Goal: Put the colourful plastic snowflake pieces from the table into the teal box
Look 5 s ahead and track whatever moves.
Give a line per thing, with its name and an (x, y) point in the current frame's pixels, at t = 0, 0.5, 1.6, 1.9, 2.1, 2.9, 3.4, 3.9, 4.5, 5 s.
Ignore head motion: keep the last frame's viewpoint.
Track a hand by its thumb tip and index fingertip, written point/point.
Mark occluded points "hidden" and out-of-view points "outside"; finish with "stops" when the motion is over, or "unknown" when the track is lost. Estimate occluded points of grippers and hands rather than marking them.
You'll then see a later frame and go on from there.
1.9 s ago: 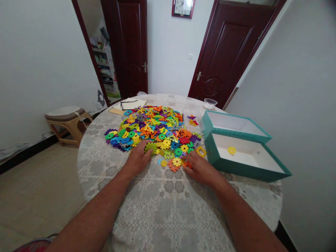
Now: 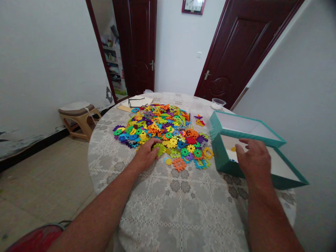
lime green gear stack: (161, 148) (160, 148) (160, 149) (159, 149) (160, 149) (171, 163) stops
small yellow disc: (169, 162) hidden (167, 161) (167, 161) (167, 161) hidden hidden (231, 158) stops
orange gear piece: (179, 164) (179, 164) (179, 164) (179, 164) (179, 164) (179, 164) (178, 164) (177, 163) (181, 160) (173, 159)
left hand: (159, 148)/(162, 143) (158, 147)/(161, 143) (157, 148)/(162, 144) (157, 149)/(162, 144) (157, 149)/(162, 144) (168, 161)/(172, 158) (165, 167)/(169, 165) (166, 167)/(168, 165) (167, 167)/(169, 165) (171, 166)/(174, 161)
right hand: (238, 145)/(238, 141) (172, 168)/(165, 162) (168, 163)/(166, 160) (168, 161)/(169, 159) (168, 162)/(168, 159) (220, 145)/(215, 143) (181, 172)/(181, 171) (180, 169)/(180, 168) (182, 165)/(184, 163) (177, 162)/(175, 164)

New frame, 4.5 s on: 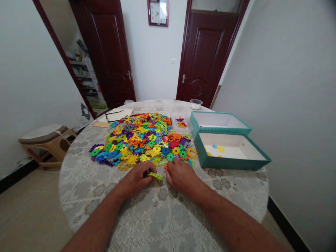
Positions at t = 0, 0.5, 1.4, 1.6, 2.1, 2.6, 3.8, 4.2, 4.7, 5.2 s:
orange gear piece: (166, 167) (157, 169) (160, 171) (160, 170) (160, 171) (160, 172) (161, 171) (161, 171) hidden hidden
orange gear ring: hidden hidden hidden hidden hidden hidden (181, 156) (180, 157) (182, 150) (162, 168)
left hand: (152, 178)/(154, 176) (156, 176)/(159, 170) (155, 177)/(157, 173) (155, 176)/(157, 174) (154, 176)/(157, 173) (154, 177)/(157, 174) (156, 175)/(157, 174) (157, 176)/(158, 173) (156, 176)/(158, 174) (156, 177)/(161, 163)
right hand: (168, 172)/(170, 169) (161, 171)/(160, 173) (180, 153)/(179, 154) (177, 154)/(176, 154) (176, 157)/(173, 148) (173, 161)/(171, 154) (191, 150)/(190, 149) (183, 159)/(183, 158) (185, 152)/(184, 153) (168, 169)/(163, 168)

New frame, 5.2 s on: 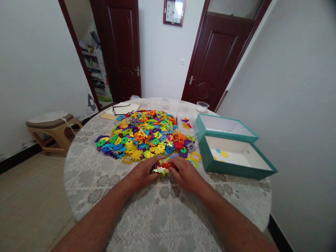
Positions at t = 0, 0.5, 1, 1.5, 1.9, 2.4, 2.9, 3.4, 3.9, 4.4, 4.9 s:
lime green gear stack: (161, 170) (161, 172) (162, 174) (162, 175) (162, 172) (164, 175) (163, 174) (163, 173) (163, 173) (164, 172) (168, 172)
orange gear ring: (166, 165) (163, 169) (164, 171) (162, 170) (164, 169) hidden hidden hidden hidden hidden hidden
blue gear ring: (187, 165) (186, 164) (177, 164) (168, 171) hidden hidden hidden hidden hidden hidden hidden
lime green gear ring: hidden hidden hidden (192, 167) (189, 169) (180, 170) (169, 167) hidden hidden hidden hidden
left hand: (160, 174)/(165, 161) (161, 174)/(161, 171) (164, 178)/(163, 173) (161, 177)/(164, 169) (162, 177)/(164, 169) (164, 179)/(167, 174) (162, 179)/(165, 172) (161, 178)/(164, 172) (161, 178)/(164, 173) (161, 178)/(166, 158) (162, 174)/(166, 156)
right hand: (172, 167)/(167, 166) (184, 167)/(187, 159) (180, 166)/(181, 167) (173, 175)/(170, 176) (191, 174)/(188, 166) (186, 170)/(181, 170) (173, 176)/(175, 176) (172, 181)/(169, 165) (180, 172)/(169, 164) (172, 175)/(164, 162) (169, 178)/(162, 162)

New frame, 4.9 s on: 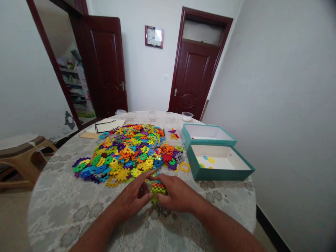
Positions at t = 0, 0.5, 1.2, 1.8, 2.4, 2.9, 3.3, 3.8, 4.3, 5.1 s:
lime green gear stack: (157, 190) (197, 130) hidden hidden hidden hidden hidden hidden hidden hidden
blue gear stack: (161, 180) (161, 180) (161, 180) (153, 187) (149, 183) (151, 188) (153, 188) (153, 187) (150, 185) (153, 188)
purple snowflake piece: (161, 180) (161, 180) (161, 180) (155, 187) (153, 183) (159, 185) hidden hidden hidden hidden
small yellow round insert: hidden hidden hidden hidden hidden hidden (153, 189) (154, 187) (153, 186) (188, 173)
left hand: (151, 193)/(155, 173) (150, 193)/(154, 186) (151, 191)/(154, 187) (152, 188)/(153, 176) (152, 187)/(152, 179) (151, 188)/(154, 181) (149, 189)/(151, 186) (149, 186)/(149, 186) (150, 185)/(148, 183) (149, 188)/(148, 187)
right hand: (158, 196)/(151, 180) (197, 131)/(199, 125) (165, 177)/(165, 169) (155, 196)/(151, 182) (155, 192)/(151, 182) (156, 189)/(155, 185) (176, 165)/(171, 164) (193, 155)/(188, 153) (153, 193)/(153, 188) (197, 152)/(193, 148)

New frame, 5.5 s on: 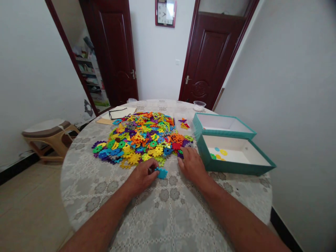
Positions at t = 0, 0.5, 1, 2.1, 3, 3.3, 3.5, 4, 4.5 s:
purple gear ring: (180, 154) (174, 159) (168, 166) (162, 170) (158, 172) hidden hidden hidden hidden
green number insert: (181, 152) (176, 157) (170, 162) (215, 156) stops
yellow gear ring: (195, 157) (195, 157) (195, 157) (193, 155) (164, 171) (163, 170) (163, 171) (162, 172) hidden
orange gear frame: hidden hidden hidden (172, 157) (172, 157) (172, 157) (172, 157) (172, 162) (161, 172)
left hand: (158, 172)/(158, 171) (158, 173)/(158, 172) (157, 174)/(159, 172) (158, 174)/(161, 172) (158, 175)/(160, 173) (159, 177)/(162, 171) (159, 178)/(162, 172) (160, 180)/(162, 172) (160, 179)/(165, 166)
right hand: (180, 158)/(180, 150) (186, 155)/(184, 154) (174, 165)/(172, 166) (191, 162)/(188, 158) (178, 159)/(174, 154) (175, 163)/(174, 157) (178, 160)/(176, 158) (173, 166)/(174, 162) (167, 172)/(165, 177)

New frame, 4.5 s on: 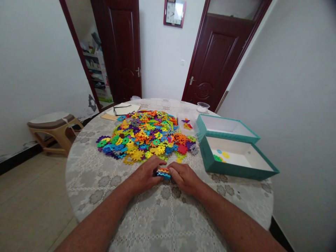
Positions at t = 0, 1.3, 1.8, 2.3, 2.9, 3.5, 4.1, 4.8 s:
blue gear stack: (164, 174) (165, 175) (165, 173) (169, 175) (215, 120) hidden hidden hidden
red gear piece: (182, 149) (184, 149) (166, 168) (171, 170) hidden hidden hidden hidden
left hand: (162, 177)/(167, 165) (165, 178)/(167, 165) (164, 176)/(167, 168) (165, 175)/(166, 164) (153, 156)/(153, 157) (115, 145)/(114, 142) (122, 147)/(114, 142) (154, 166)/(148, 155)
right hand: (170, 170)/(167, 176) (189, 153)/(188, 154) (173, 172)/(169, 169) (172, 181)/(167, 172) (217, 122)/(218, 118) (193, 143)/(191, 141) (169, 180)/(165, 172) (169, 176)/(170, 165)

